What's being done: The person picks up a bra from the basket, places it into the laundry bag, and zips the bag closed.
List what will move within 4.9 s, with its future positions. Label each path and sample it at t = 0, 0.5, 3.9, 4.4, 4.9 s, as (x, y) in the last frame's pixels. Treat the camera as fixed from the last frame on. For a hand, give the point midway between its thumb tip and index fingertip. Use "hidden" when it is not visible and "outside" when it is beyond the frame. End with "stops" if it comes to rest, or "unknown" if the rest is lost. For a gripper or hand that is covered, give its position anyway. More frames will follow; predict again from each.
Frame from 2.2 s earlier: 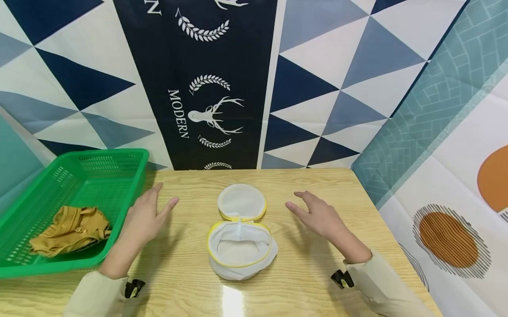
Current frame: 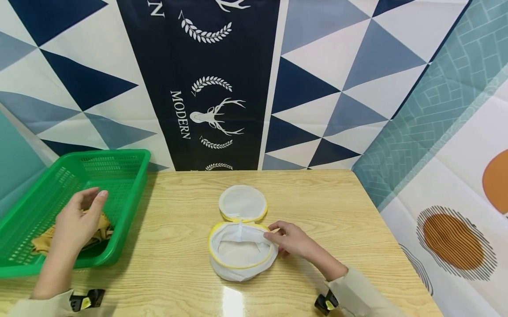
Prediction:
mustard yellow bra: (89, 232) (89, 232) hidden hidden (84, 217)
left hand: (108, 191) (83, 198) unknown

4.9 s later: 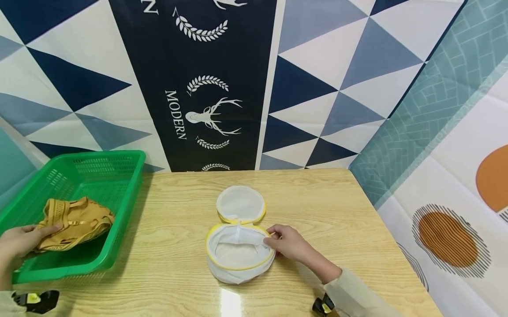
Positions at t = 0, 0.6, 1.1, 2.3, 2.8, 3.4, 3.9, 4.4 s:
mustard yellow bra: (76, 224) (79, 216) (82, 208) (93, 197) (105, 196) (114, 195) (122, 193) (127, 193)
left hand: (55, 224) (57, 217) (58, 208) (79, 195) (92, 192) (105, 191) (113, 188) (117, 187)

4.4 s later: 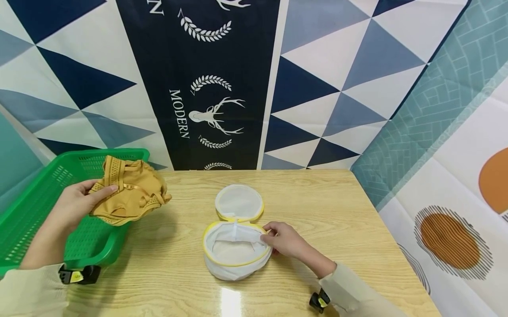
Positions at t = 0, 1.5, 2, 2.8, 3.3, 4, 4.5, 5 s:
mustard yellow bra: (131, 190) (154, 193) (166, 196) (176, 200) (187, 203) (200, 207) (206, 209) (215, 214)
white mesh laundry bag with yellow trim: (238, 239) (237, 238) (237, 239) (236, 239) (236, 238) (238, 242) (239, 247) (239, 251)
left hand: (121, 184) (146, 181) (159, 182) (173, 187) (184, 190) (198, 193) (205, 193) (214, 196)

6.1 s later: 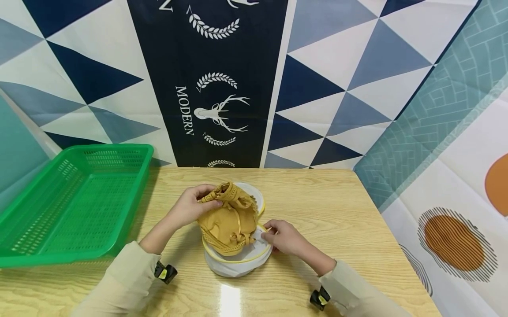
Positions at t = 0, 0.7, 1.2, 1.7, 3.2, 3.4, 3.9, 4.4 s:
mustard yellow bra: (228, 219) (230, 222) (231, 225) (232, 228) (233, 233) stops
left hand: (230, 198) (231, 199) (233, 203) (236, 206) (243, 214) (244, 215) (246, 218) (236, 210)

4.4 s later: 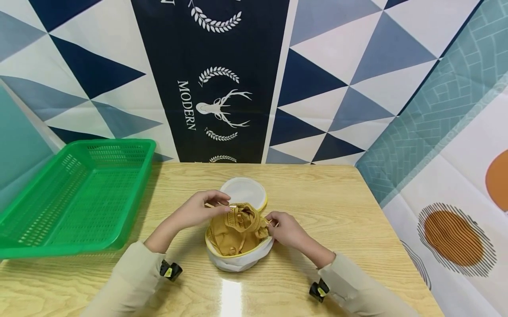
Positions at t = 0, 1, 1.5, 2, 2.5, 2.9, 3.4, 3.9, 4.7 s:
left hand: (238, 205) (217, 213) (221, 216) (222, 219) (222, 219) (223, 220) (225, 223) stops

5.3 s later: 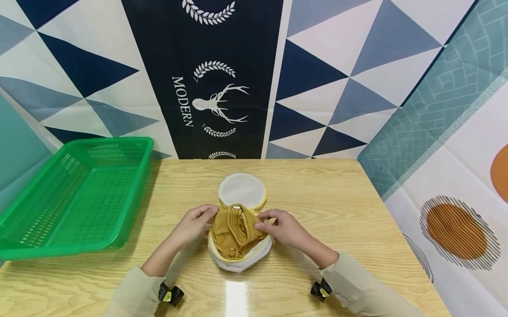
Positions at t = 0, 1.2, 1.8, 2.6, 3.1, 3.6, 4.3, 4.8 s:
left hand: (227, 211) (234, 218) (233, 213) (234, 220) (236, 218) (237, 219) (238, 213) (241, 220)

